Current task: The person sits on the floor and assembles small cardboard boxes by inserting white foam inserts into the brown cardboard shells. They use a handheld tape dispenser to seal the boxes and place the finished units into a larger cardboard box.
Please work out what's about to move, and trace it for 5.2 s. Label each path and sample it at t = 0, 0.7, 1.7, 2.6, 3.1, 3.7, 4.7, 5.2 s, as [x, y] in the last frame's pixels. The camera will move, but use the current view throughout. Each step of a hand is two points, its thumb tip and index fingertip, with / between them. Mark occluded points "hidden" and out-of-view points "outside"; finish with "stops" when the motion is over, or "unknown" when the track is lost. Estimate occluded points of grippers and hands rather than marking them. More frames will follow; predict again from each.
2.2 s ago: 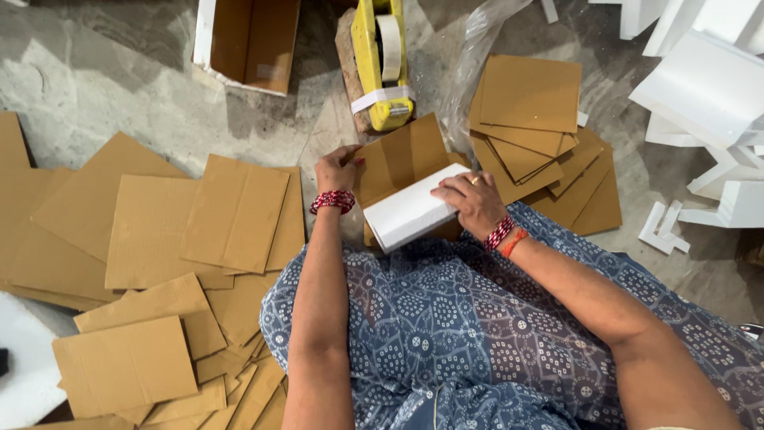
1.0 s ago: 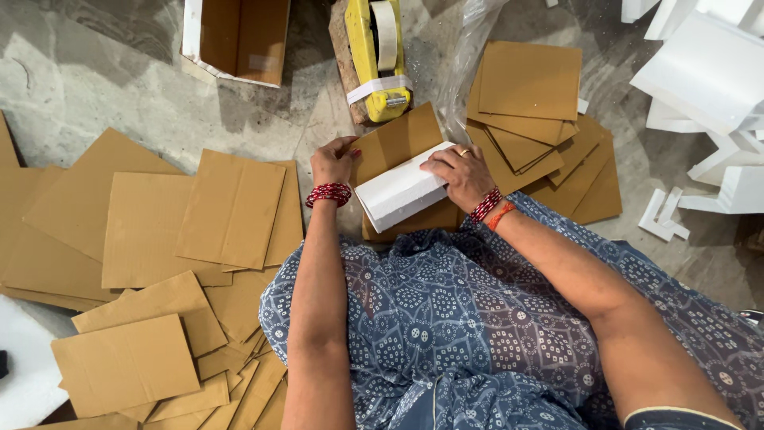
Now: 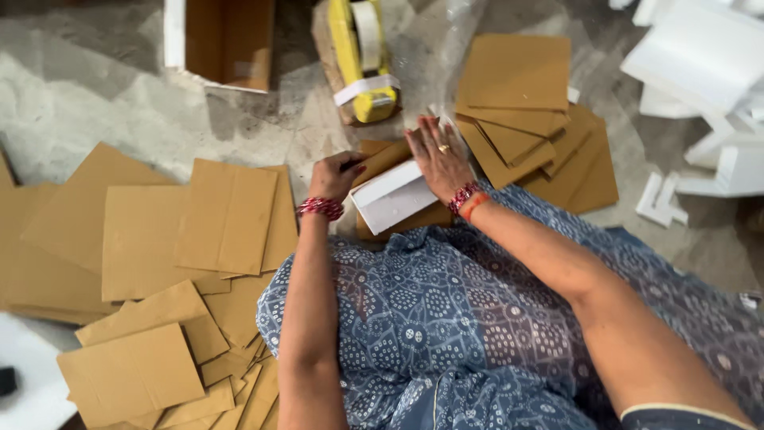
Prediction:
white L-shaped foam insert: [394, 197] [418, 185] [429, 184] [426, 188] [427, 188] [417, 188] [410, 163] [407, 169]
brown cardboard sheet: [517, 73] [517, 73] [508, 81] [498, 96] [504, 91] [456, 198] [422, 202] [422, 201]
left hand: [363, 166]/[362, 157] [380, 194]/[388, 167] [403, 182]/[415, 155] [401, 186]/[412, 159] [399, 185]/[411, 158] [398, 181]/[404, 151] [399, 163]/[387, 156] [421, 199]/[404, 159]
right hand: [428, 152]/[409, 126] [442, 167]/[434, 126] [512, 110]/[527, 54] [514, 124]/[519, 57] [522, 103]/[533, 61] [443, 221]/[456, 192] [453, 213]/[448, 198] [435, 204]/[448, 182]

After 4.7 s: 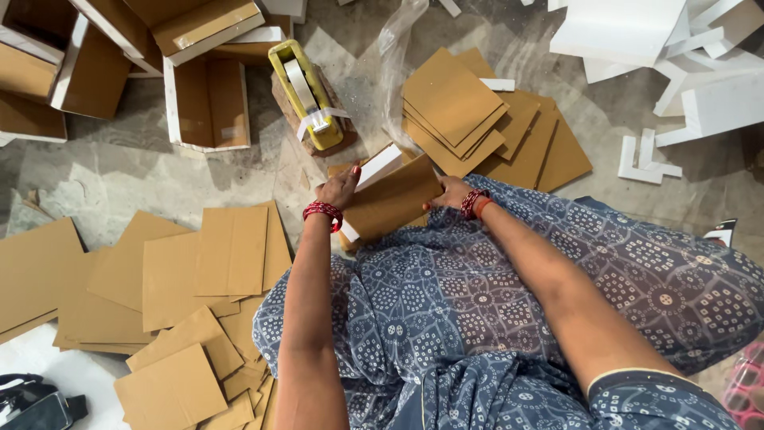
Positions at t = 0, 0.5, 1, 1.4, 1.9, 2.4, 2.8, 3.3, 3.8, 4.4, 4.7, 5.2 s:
white L-shaped foam insert: [372, 170] [373, 175] [376, 172] [376, 173] [380, 175] [378, 177] [376, 179] [360, 188] [356, 189] [341, 196] [335, 193] [333, 194]
brown cardboard sheet: [392, 201] [392, 197] [393, 195] [395, 196] [394, 196] [392, 197] [393, 193] [373, 209] [374, 213] [362, 215] [357, 213] [351, 218]
left hand: [358, 171]/[354, 169] [379, 196]/[365, 167] [369, 213]/[361, 170] [367, 209]/[361, 176] [375, 218]/[364, 172] [360, 185]/[359, 172] [361, 186]/[359, 173] [337, 208]/[326, 187] [341, 211]/[326, 189] [328, 214]/[317, 193] [324, 211]/[312, 196] [339, 201]/[333, 180]
right hand: [427, 204]/[424, 193] [413, 201]/[423, 178] [409, 205]/[422, 183] [407, 206]/[418, 179] [399, 207]/[415, 186] [397, 193]/[412, 163] [402, 173]/[382, 149] [396, 173]/[385, 166] [382, 187]/[378, 160] [374, 195]/[375, 166] [371, 190]/[373, 169] [351, 195]/[351, 177]

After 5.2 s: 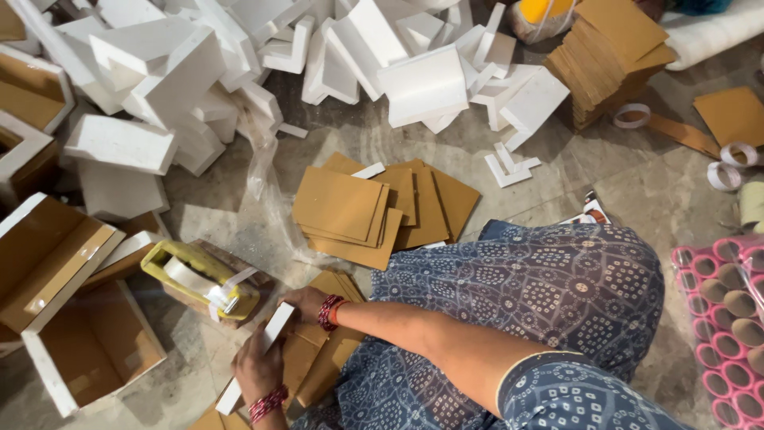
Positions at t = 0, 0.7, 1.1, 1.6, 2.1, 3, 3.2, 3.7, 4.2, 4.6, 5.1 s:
white L-shaped foam insert: [270, 334] [267, 327] [271, 316] [286, 314] [279, 321] [286, 315] [279, 329] [301, 293] [318, 270] stops
brown cardboard sheet: [296, 355] [299, 329] [301, 328] [313, 330] [306, 329] [311, 326] [313, 332] [326, 310] [325, 308] [343, 292] [349, 286]
left hand: [278, 341]/[263, 324] [278, 324]/[266, 311] [280, 321]/[269, 306] [289, 323]/[277, 311] [291, 325]/[275, 310] [297, 316]/[280, 307] [295, 323]/[279, 314] [290, 320]/[269, 312] [299, 307]/[278, 301] [297, 313]/[282, 300] [303, 316]/[288, 297]
right hand: [288, 324]/[280, 307] [230, 269]/[246, 261] [307, 299]/[312, 296] [311, 299]/[316, 285] [280, 273]/[280, 274] [294, 279]/[291, 270] [299, 296]/[297, 286] [268, 262]/[265, 244] [256, 284]/[266, 280] [310, 314]/[314, 315] [312, 310]/[310, 309]

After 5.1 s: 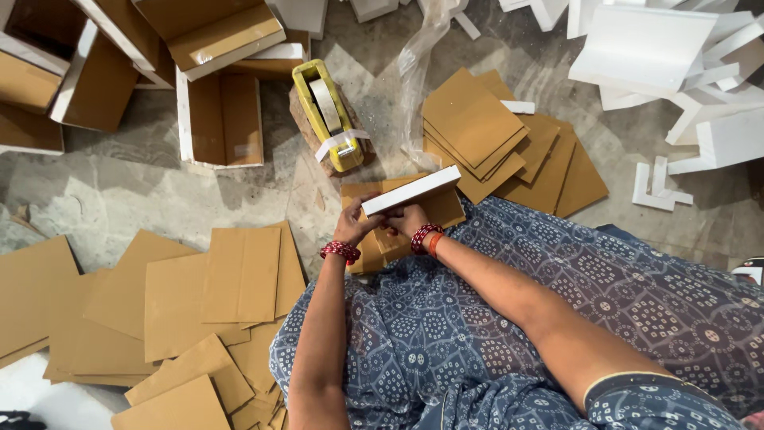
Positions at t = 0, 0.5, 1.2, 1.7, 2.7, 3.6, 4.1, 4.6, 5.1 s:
white L-shaped foam insert: [411, 191] [412, 190] [419, 196] [422, 195] [350, 215] [352, 208] [357, 204] [359, 206] [365, 216]
brown cardboard sheet: [430, 215] [410, 228] [412, 231] [415, 229] [377, 231] [371, 232] [375, 230] [379, 229] [383, 241]
left hand: [382, 216]/[377, 193] [381, 214]/[374, 197] [382, 216]/[364, 205] [389, 222]/[370, 212] [365, 213]/[362, 190] [362, 210]/[361, 186] [364, 212]/[363, 191] [366, 215]/[362, 195] [376, 225]/[369, 206]
right hand: [384, 218]/[382, 217] [386, 210]/[393, 213] [376, 196]/[384, 195] [375, 186]/[374, 179] [404, 221]/[410, 210] [389, 206]/[390, 207] [389, 200]/[394, 193] [356, 164]/[358, 167] [383, 198]/[389, 197]

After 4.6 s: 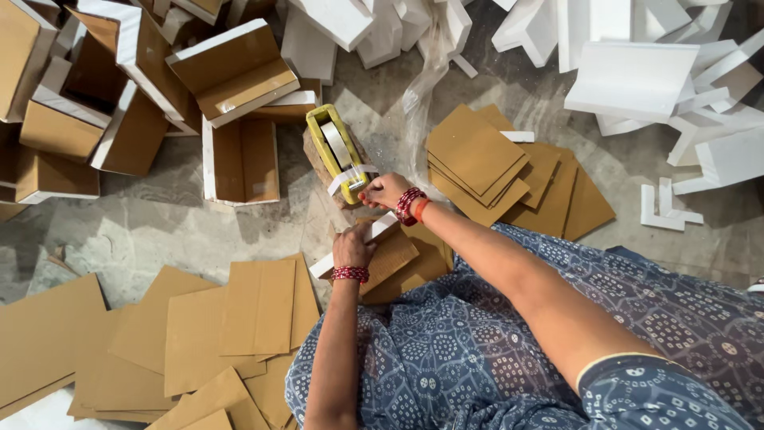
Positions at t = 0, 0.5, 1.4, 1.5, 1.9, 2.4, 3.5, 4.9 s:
white L-shaped foam insert: [368, 235] [374, 244] [361, 245] [366, 243] [369, 234] [387, 225] [404, 215] [410, 220]
brown cardboard sheet: [387, 257] [391, 268] [380, 271] [375, 269] [382, 260] [400, 253] [418, 241] [405, 253]
left hand: [374, 244]/[370, 224] [384, 253]/[377, 235] [377, 250]/[372, 233] [362, 256]/[357, 239] [352, 252]/[343, 234] [374, 240]/[363, 224] [375, 239]/[368, 220] [382, 239]/[364, 226]
right hand: [364, 196]/[365, 198] [391, 227]/[396, 226] [383, 233]/[385, 233] [387, 230]/[389, 231] [406, 220]/[403, 219] [351, 171]/[354, 170] [384, 249]/[386, 254] [379, 221]/[384, 220]

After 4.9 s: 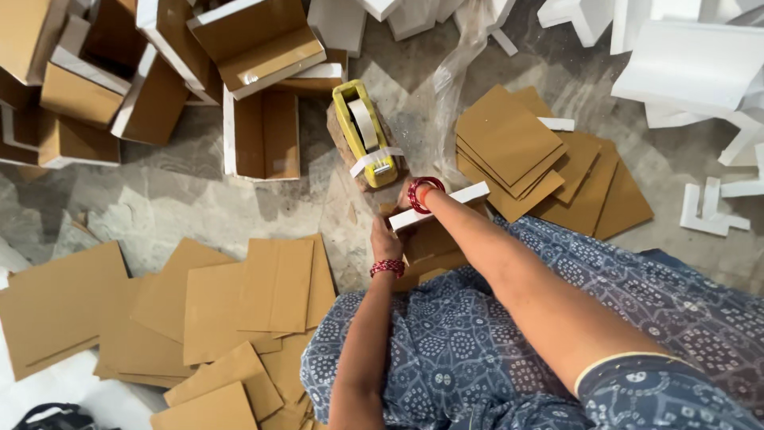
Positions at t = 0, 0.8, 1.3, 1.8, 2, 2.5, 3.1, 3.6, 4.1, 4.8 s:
white L-shaped foam insert: [750, 173] [750, 173] [750, 173] [750, 173] [750, 173] outside [717, 162] [548, 230] [431, 248] [417, 242]
brown creased cardboard sheet: [429, 277] [429, 277] [429, 277] [484, 252] [484, 233] [500, 231] [486, 234] [422, 264] [395, 237] [392, 223]
left hand: [410, 225]/[392, 211] [422, 227]/[405, 213] [398, 260]/[381, 233] [401, 264]/[378, 231] [397, 263]/[372, 229] [408, 261]/[375, 230] [406, 250]/[383, 229] [385, 247]/[376, 239] [372, 245]/[364, 226] [356, 222]/[377, 222]
right hand: [405, 204]/[411, 203] [446, 222]/[438, 199] [453, 180]/[449, 172] outside outside [720, 182]/[750, 148] outside [542, 202]/[537, 198] [442, 236]/[425, 230] [428, 235]/[409, 227]

